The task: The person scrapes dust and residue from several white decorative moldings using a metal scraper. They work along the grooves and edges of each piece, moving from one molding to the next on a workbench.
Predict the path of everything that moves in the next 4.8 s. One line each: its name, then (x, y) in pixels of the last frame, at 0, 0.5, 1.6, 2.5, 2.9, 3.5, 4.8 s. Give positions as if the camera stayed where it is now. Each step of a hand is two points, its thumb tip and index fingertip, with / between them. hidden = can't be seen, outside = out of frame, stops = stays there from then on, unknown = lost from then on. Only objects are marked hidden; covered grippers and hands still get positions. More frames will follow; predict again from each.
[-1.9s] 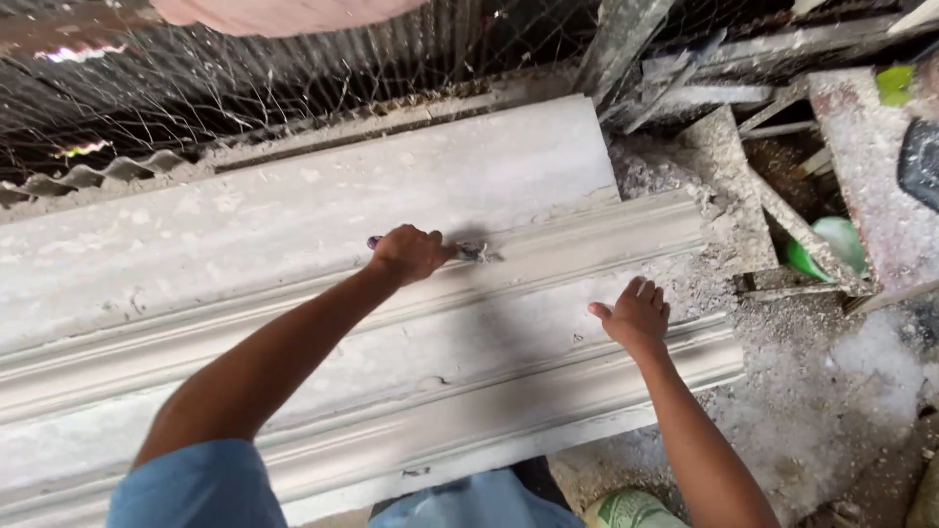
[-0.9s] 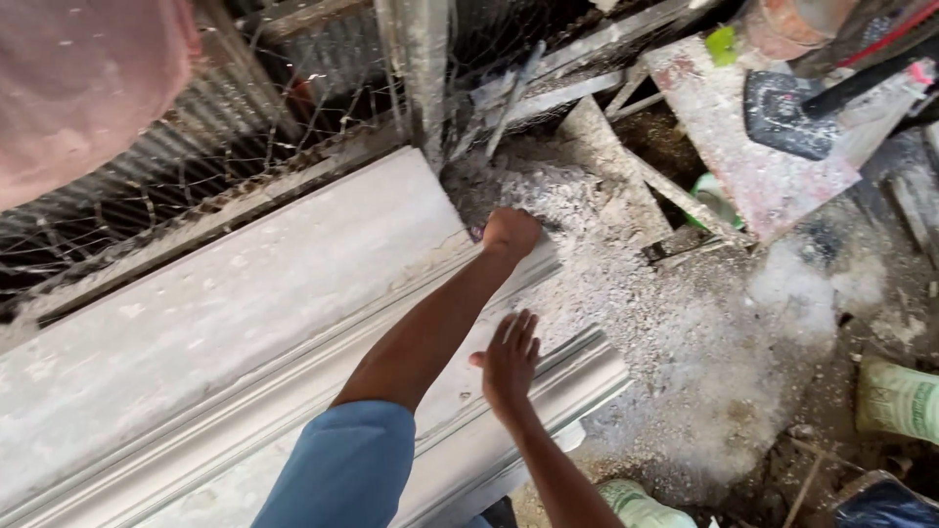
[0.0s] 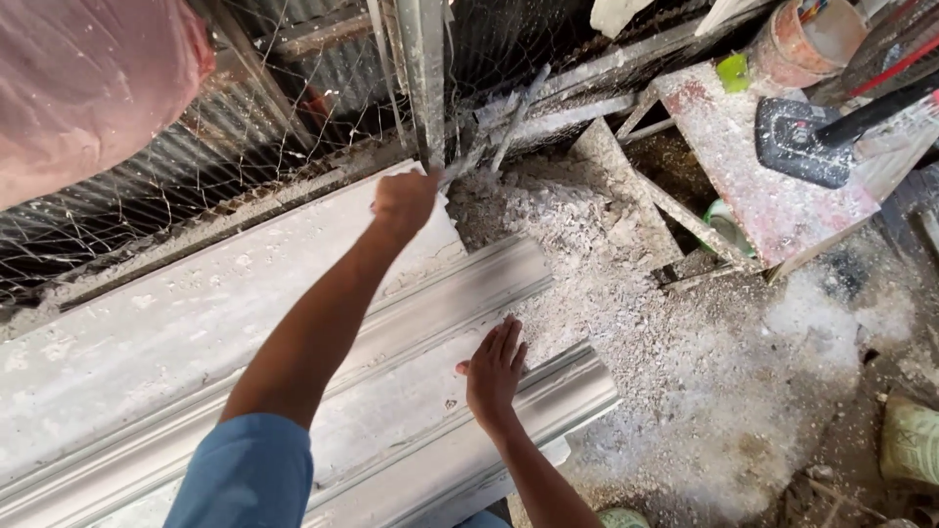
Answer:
metal scraper with purple handle: (423, 191) (386, 240) (394, 489) (616, 304) (599, 294) (598, 297) (567, 249)
left hand: (418, 200)/(426, 195) (384, 252)/(384, 253) (382, 477)/(395, 461) (518, 336)/(522, 315) (504, 332)/(509, 307) stops
right hand: (458, 365)/(496, 327) (458, 364)/(498, 327) (450, 463)/(458, 465) (635, 325)/(628, 306) (611, 310)/(603, 292) (608, 313)/(602, 297) (578, 263)/(573, 250)

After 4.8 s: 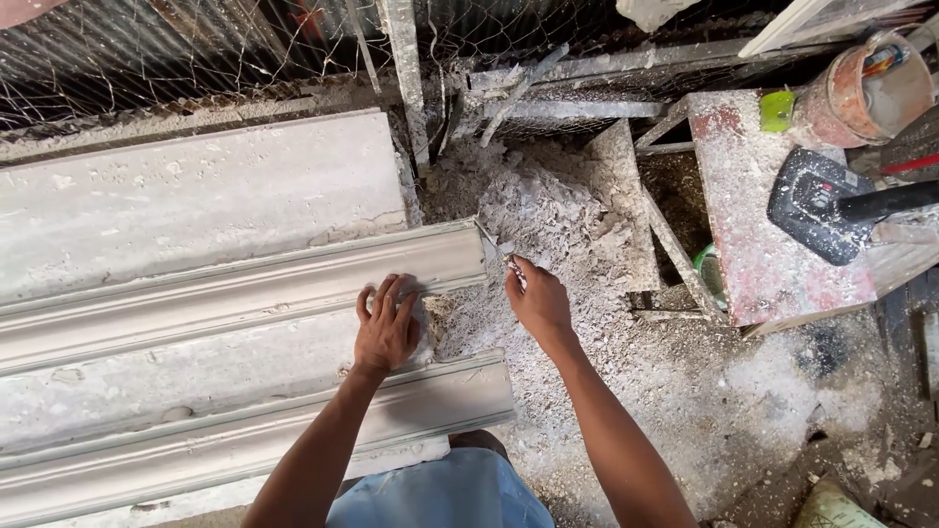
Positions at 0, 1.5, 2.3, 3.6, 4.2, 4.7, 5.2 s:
metal scraper with purple handle: (505, 257) (450, 243) (333, 158) outside outside outside outside
left hand: (410, 316)/(418, 293) (470, 255)/(462, 260) (334, 161)/(324, 168) outside outside outside outside
right hand: (510, 274)/(512, 259) (435, 290)/(442, 270) (578, 349)/(577, 333) outside outside outside outside

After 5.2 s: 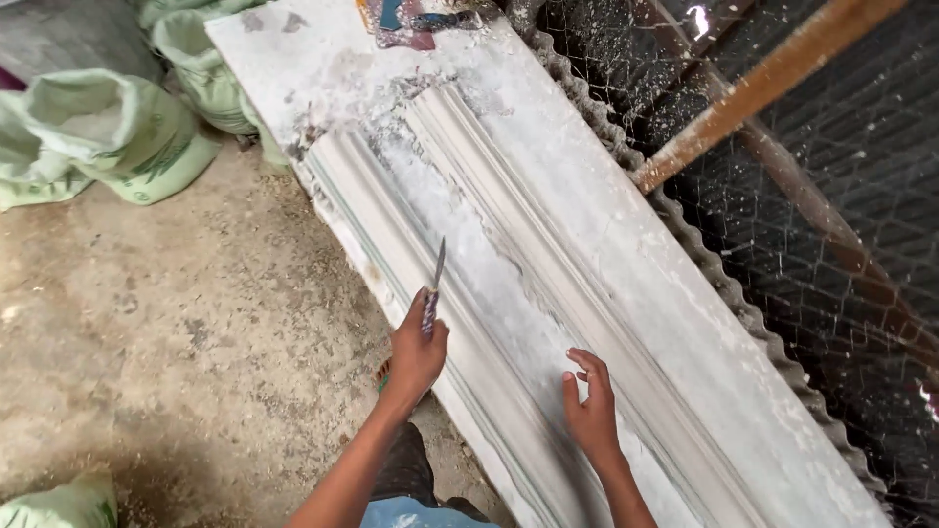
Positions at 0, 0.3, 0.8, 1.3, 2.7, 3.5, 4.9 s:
metal scraper with purple handle: (434, 289) (460, 192) (472, 175) (443, 144) (413, 153) (436, 135) (580, 333)
left hand: (440, 322)/(427, 290) (470, 227)/(460, 194) (493, 210)/(473, 177) (455, 172)/(441, 148) (401, 166)/(410, 153) (419, 130)/(425, 142) (561, 329)/(566, 336)
right hand: (569, 376)/(567, 356) (540, 271)/(542, 259) (509, 235)/(514, 207) (509, 235)/(514, 209) (540, 332)/(560, 316) (526, 351)/(557, 390) (524, 356)/(558, 382)

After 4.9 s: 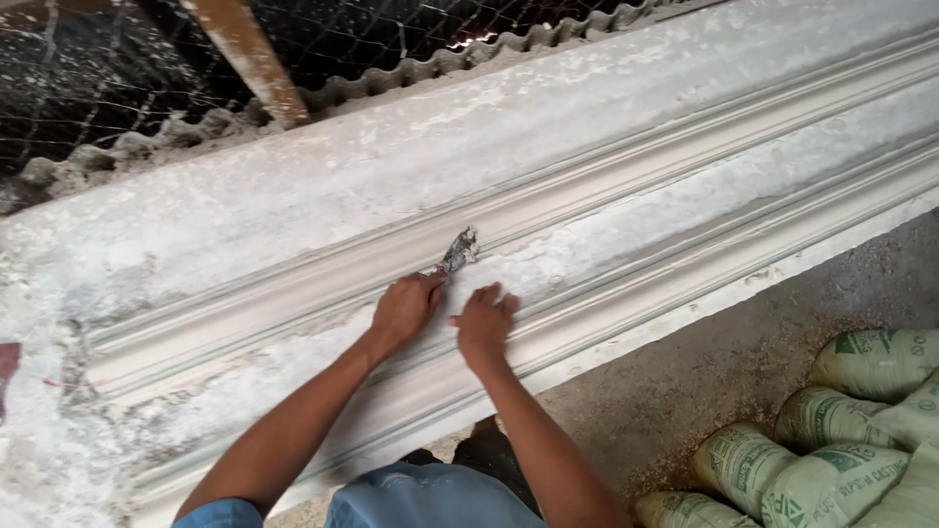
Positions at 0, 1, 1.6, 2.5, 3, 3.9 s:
metal scraper with purple handle: (446, 267) (694, 172) (855, 105) outside outside outside
left hand: (438, 288)/(445, 279) (688, 188)/(688, 183) (848, 123)/(850, 120) outside outside outside
right hand: (453, 321)/(486, 290) (682, 237)/(671, 230) (905, 149)/(900, 142) outside outside outside

